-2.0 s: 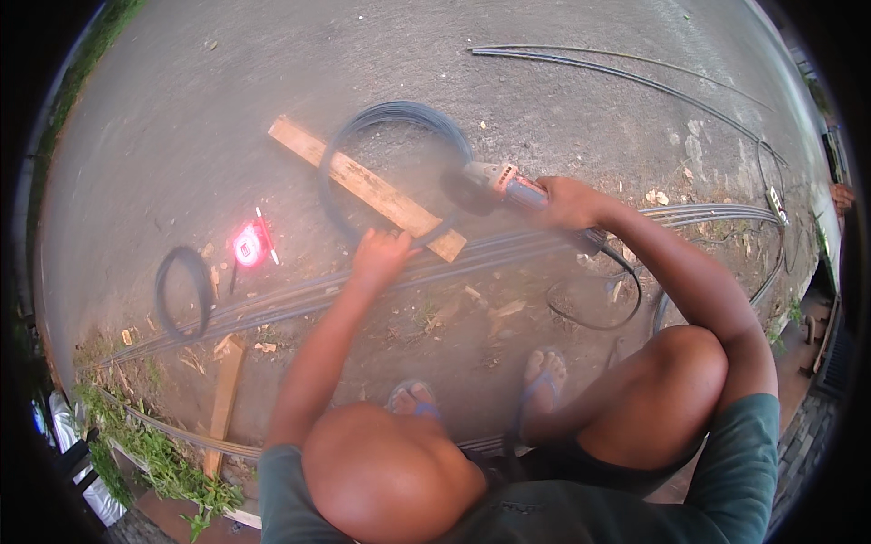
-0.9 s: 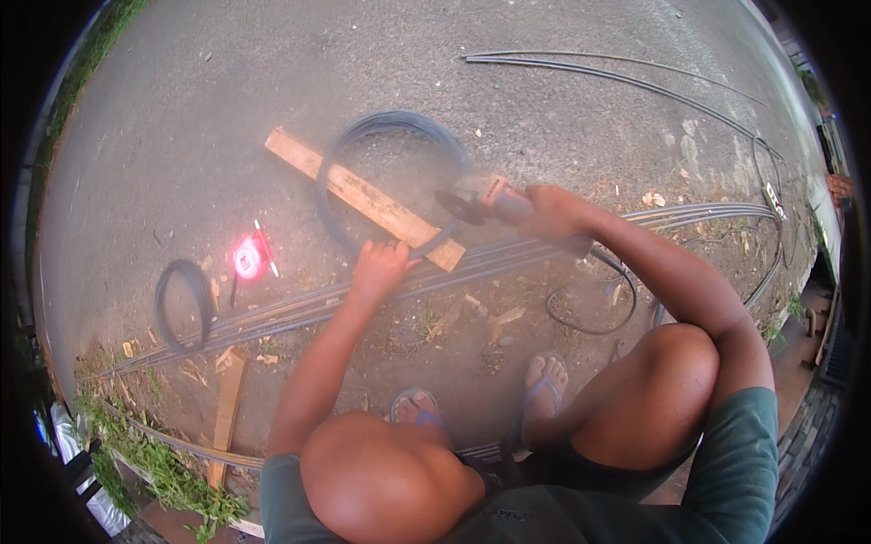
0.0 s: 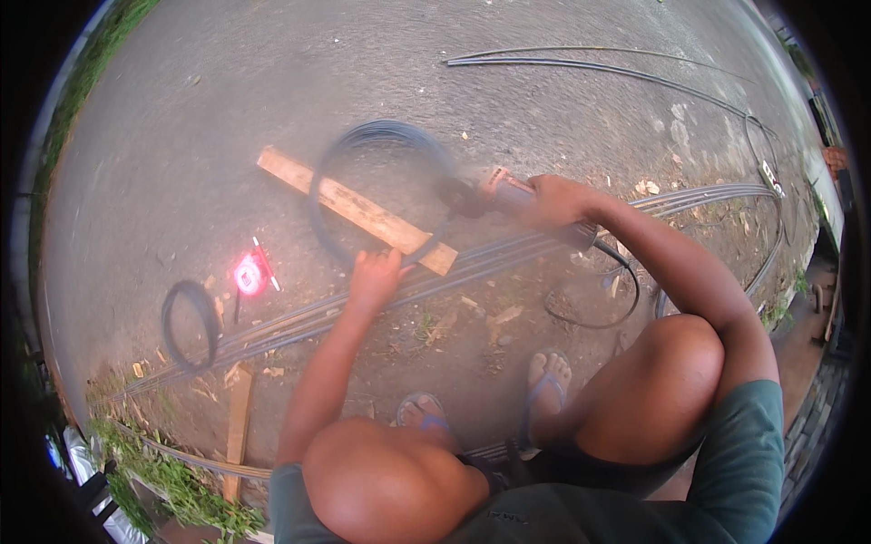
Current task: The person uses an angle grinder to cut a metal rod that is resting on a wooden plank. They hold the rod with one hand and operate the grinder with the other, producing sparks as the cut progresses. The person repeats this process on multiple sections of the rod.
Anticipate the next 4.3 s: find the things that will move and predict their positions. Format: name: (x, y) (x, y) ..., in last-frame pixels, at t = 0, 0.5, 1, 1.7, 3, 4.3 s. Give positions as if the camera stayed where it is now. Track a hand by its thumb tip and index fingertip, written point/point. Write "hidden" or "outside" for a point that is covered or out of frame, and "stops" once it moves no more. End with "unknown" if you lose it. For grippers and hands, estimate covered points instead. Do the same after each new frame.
angle grinder: (512, 197) (668, 73) (526, 114) (445, 161) (447, 157) (482, 134)
coil of dark metal wire: (384, 194) (345, 142) (453, 232) stops
left hand: (412, 265)/(393, 265) (293, 143)/(313, 187) (387, 235)/(406, 260) (393, 229)/(412, 252) (392, 232)/(410, 255) (389, 241)/(406, 268)
right hand: (525, 222)/(529, 203) (667, 90)/(665, 90) (538, 140)/(544, 125) (462, 180)/(466, 149) (467, 178)/(467, 150) (499, 156)/(495, 139)

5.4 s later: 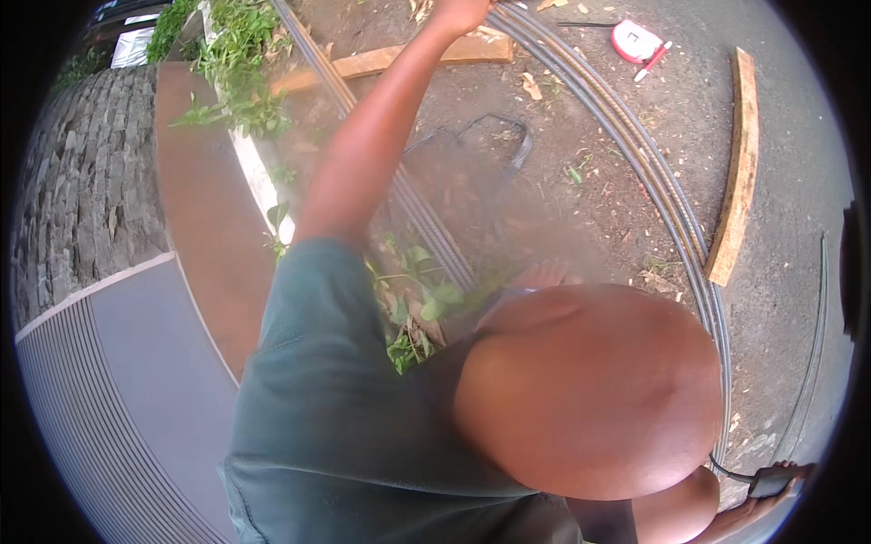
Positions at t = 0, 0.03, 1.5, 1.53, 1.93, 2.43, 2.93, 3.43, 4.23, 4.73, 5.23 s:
angle grinder: (776, 480) (780, 482) hidden hidden (770, 503) (759, 520) hidden (757, 509) (803, 408) (774, 309) (770, 312)
coil of dark metal wire: hidden hidden (645, 470) (645, 470) (645, 470) (654, 482) (667, 494) (803, 326) (747, 168) (748, 166) (753, 174)
left hand: outside outside/(472, 0) (714, 167)/(700, 162) (725, 248)/(712, 241) (618, 446)/(623, 448) (625, 469)/(629, 463) (647, 488)/(645, 446) (778, 311)/(768, 264) (697, 206)/(707, 186) (711, 221)/(709, 203) (706, 222)/(703, 203)

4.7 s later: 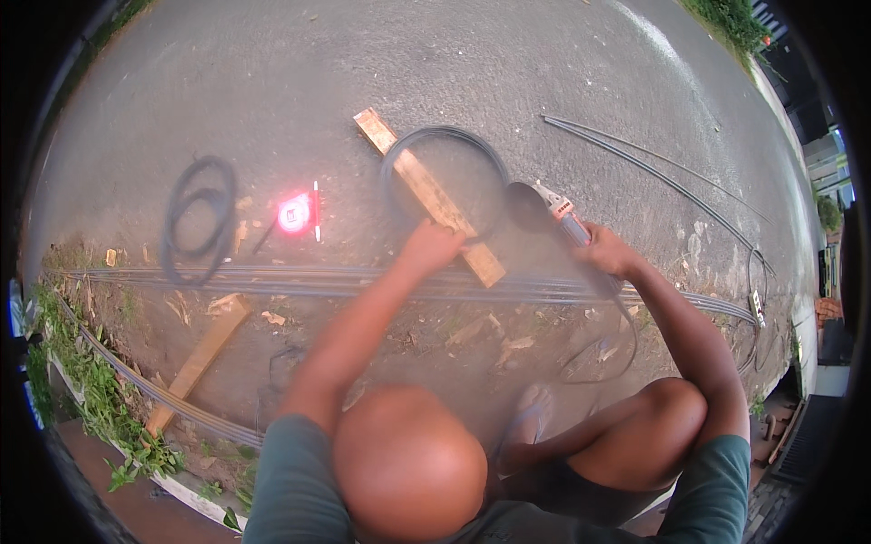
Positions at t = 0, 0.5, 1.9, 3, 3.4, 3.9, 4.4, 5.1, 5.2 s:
angle grinder: (566, 224) (568, 228) (551, 234) (546, 232) (549, 236) (543, 230) (549, 235) (551, 245) (549, 243)
left hand: (466, 249)/(453, 242) (460, 258)/(445, 251) (472, 252)/(447, 260) stops
right hand: (570, 257)/(572, 241) (569, 259)/(573, 247) (558, 258)/(561, 241) (554, 259)/(559, 240) (557, 264)/(562, 242) (551, 258)/(557, 238) (556, 264)/(562, 244) stops

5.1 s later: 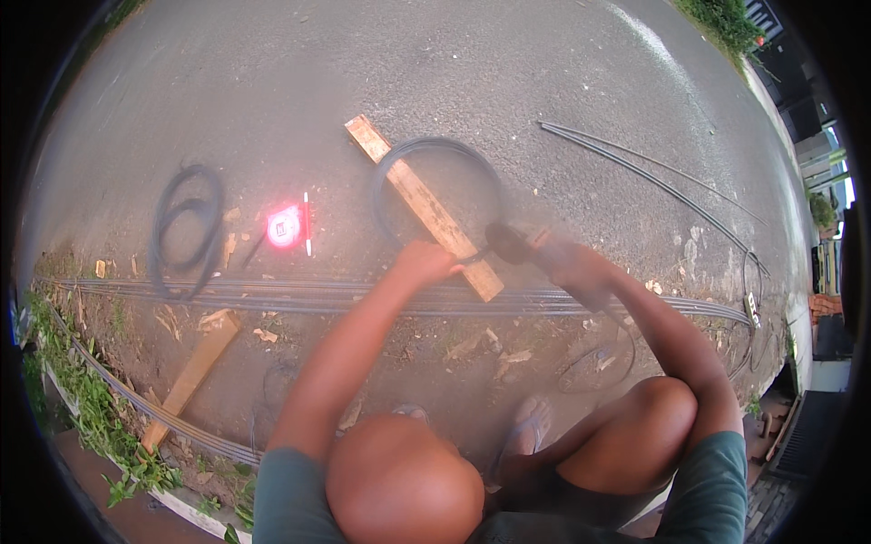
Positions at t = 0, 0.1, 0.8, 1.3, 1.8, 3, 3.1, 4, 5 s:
angle grinder: (547, 256) (546, 254) (540, 250) (530, 250) (527, 249) (542, 251) (539, 253) (531, 250) (541, 250)
right hand: (555, 280)/(560, 259) (553, 280)/(560, 258) (544, 278)/(550, 257) (534, 278)/(539, 259) (535, 276)/(540, 253) (545, 277)/(550, 255) (545, 280)/(550, 257) (538, 279)/(544, 257) (550, 277)/(556, 253)

